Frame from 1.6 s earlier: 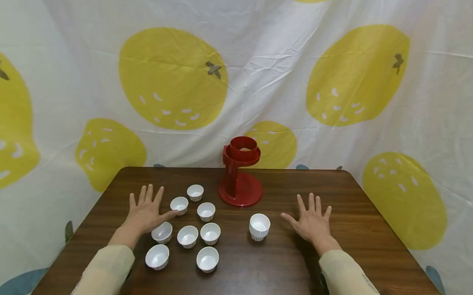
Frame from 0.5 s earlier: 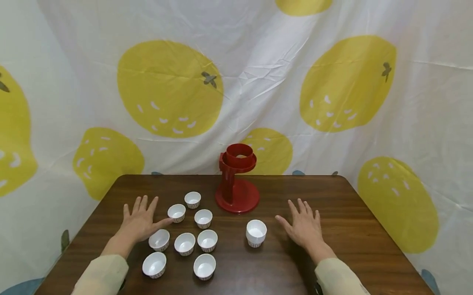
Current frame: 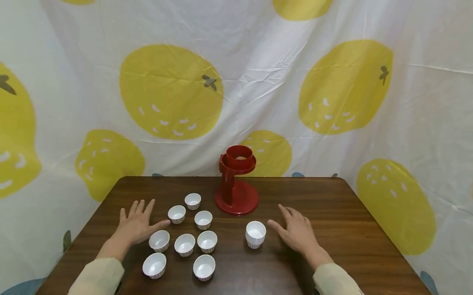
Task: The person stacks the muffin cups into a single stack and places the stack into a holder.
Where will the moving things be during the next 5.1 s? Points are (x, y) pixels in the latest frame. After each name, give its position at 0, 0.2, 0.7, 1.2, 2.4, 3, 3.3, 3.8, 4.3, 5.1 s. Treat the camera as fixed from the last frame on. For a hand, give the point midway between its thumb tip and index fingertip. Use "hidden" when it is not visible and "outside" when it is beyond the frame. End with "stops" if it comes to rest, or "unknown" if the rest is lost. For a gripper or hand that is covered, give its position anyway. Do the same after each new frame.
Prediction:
white fluted muffin cup: (154, 265) (154, 265) (154, 265) (154, 265) (154, 265) (154, 265) (154, 265) (154, 265) (154, 266) (162, 248)
right hand: (274, 208) (269, 212) (258, 225) stops

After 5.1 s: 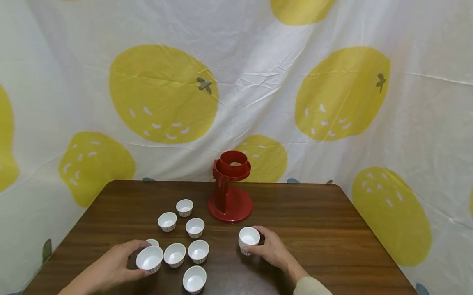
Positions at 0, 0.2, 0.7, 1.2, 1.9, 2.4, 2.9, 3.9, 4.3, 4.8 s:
white fluted muffin cup: (150, 259) (159, 251) (178, 235) (193, 226) (211, 222) (223, 220) (238, 223) (249, 230) stops
left hand: (159, 253) (168, 245) (186, 230) (198, 221) (216, 218) (227, 217) (240, 219) (250, 228) stops

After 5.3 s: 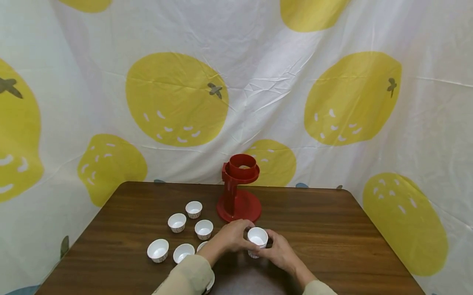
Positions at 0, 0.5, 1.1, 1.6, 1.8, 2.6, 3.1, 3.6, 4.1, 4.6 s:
left hand: (258, 235) (258, 236) (258, 237) (256, 231) (254, 228) (231, 216) (221, 217) (212, 217) (203, 217) (195, 217)

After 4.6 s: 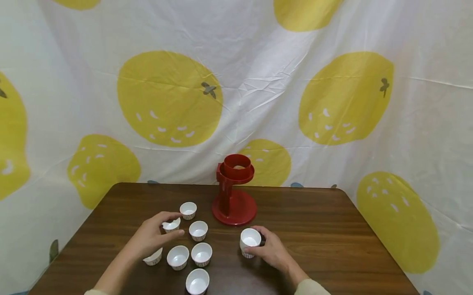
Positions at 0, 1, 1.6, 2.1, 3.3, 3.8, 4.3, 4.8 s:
white fluted muffin cup: (152, 255) (152, 255) (152, 255) (152, 255) (152, 252) (151, 251) (152, 245) (156, 238)
left hand: (189, 218) (169, 221) (160, 229) (159, 237) (161, 246) (161, 245) (162, 239) (166, 233)

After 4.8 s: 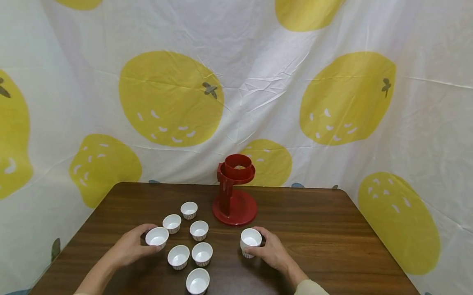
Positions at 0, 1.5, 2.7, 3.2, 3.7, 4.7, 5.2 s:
white fluted muffin cup: (157, 238) (190, 218) (216, 221) (225, 223) (235, 222) (248, 226) (252, 229)
left hand: (167, 232) (197, 213) (223, 218) (230, 220) (239, 219) (252, 223) (255, 227)

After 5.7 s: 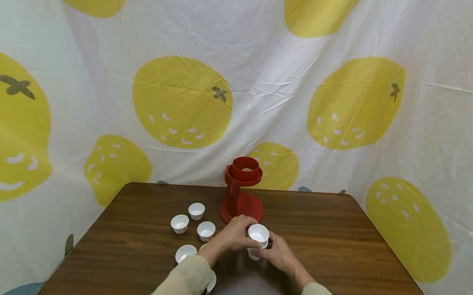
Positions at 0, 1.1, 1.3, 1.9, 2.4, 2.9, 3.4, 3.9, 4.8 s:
left hand: (261, 232) (260, 237) (260, 237) (259, 239) (257, 229) (240, 219) (212, 220) (198, 222) (191, 232)

